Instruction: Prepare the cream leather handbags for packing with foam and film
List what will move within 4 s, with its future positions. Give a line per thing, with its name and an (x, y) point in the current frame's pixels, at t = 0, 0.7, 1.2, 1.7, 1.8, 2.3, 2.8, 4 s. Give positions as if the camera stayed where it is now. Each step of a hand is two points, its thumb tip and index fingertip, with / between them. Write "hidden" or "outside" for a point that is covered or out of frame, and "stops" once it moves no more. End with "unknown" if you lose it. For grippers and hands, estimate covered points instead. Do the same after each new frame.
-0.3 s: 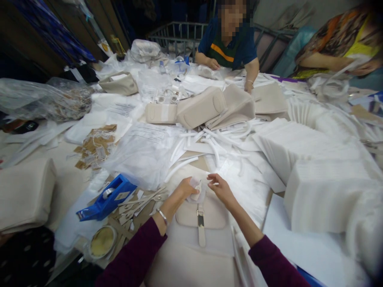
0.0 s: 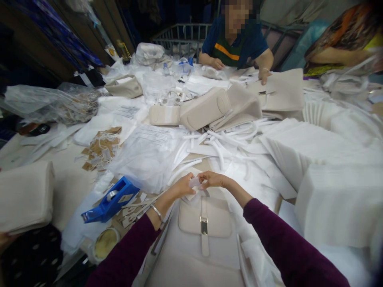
small white film wrap: (196, 183) (191, 178) (191, 180) (191, 181) (190, 180) (191, 179) (192, 182) (202, 196)
left hand: (195, 193)/(195, 183) (194, 182)/(192, 182) (192, 178)/(193, 182) (191, 178)/(193, 180) (189, 175)/(193, 179) (191, 180)/(191, 179) (186, 184)/(189, 182) unknown
right hand: (201, 190)/(198, 184) (197, 182)/(195, 179) (196, 181)/(194, 176) (195, 181)/(199, 182) (195, 179)/(200, 181) (196, 180)/(197, 173) (201, 181)/(198, 180) (210, 198)/(209, 200)

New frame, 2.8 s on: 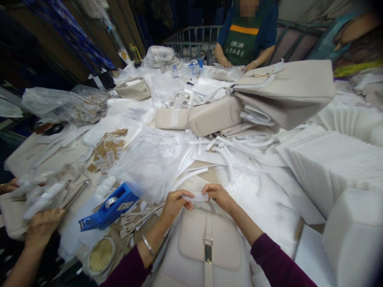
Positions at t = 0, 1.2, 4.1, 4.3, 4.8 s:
small white film wrap: (197, 196) (208, 216) (209, 225) (208, 223) (201, 216)
right hand: (206, 196)/(204, 195) (216, 219)/(216, 222) unknown

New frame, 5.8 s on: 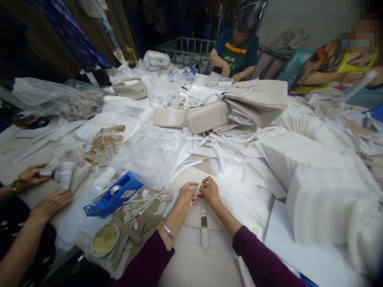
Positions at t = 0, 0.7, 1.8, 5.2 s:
cream leather handbag: (202, 247) (202, 247) (202, 247) (198, 240)

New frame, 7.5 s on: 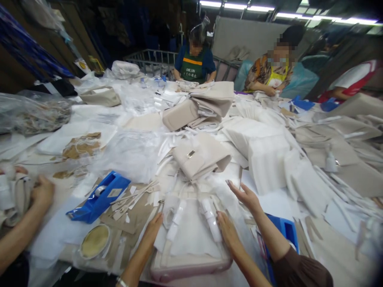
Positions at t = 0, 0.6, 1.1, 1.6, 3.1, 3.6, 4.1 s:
long white film strip: hidden (217, 189) (219, 192) (231, 207) (278, 245) outside hidden
left hand: (164, 216)/(165, 213) (200, 197)/(206, 194) (212, 200)/(213, 203) (217, 215)/(213, 209) (279, 237)/(286, 241) outside unknown
right hand: (242, 184)/(233, 181) (218, 195)/(219, 190) (216, 186)/(217, 187) (234, 196)/(241, 200) (268, 238)/(278, 208) outside unknown

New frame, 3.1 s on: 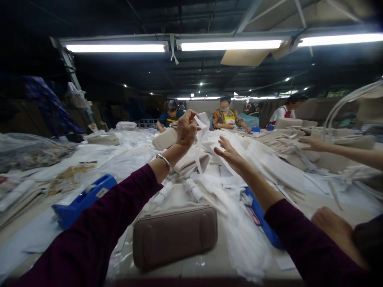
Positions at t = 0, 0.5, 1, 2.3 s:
cream leather handbag: (176, 223) (176, 223) (176, 223) (186, 223)
long white film strip: (205, 132) outside hidden hidden
left hand: (197, 120)/(199, 119) (65, 270)/(84, 260) unknown
right hand: (215, 151)/(219, 141) outside unknown

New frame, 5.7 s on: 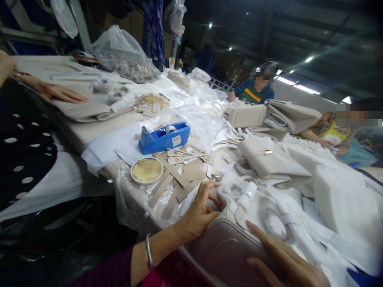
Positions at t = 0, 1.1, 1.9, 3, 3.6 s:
cream leather handbag: (248, 235) (275, 261) (282, 259) (259, 254) (249, 253)
left hand: (226, 215)/(223, 191) (243, 213)/(239, 198) (251, 232)/(234, 211) (229, 213)/(239, 214) (247, 204)/(246, 195)
right hand: (256, 255)/(251, 226) outside/(309, 284) (320, 285)/(322, 259) (289, 249)/(294, 228) (252, 220)/(246, 212)

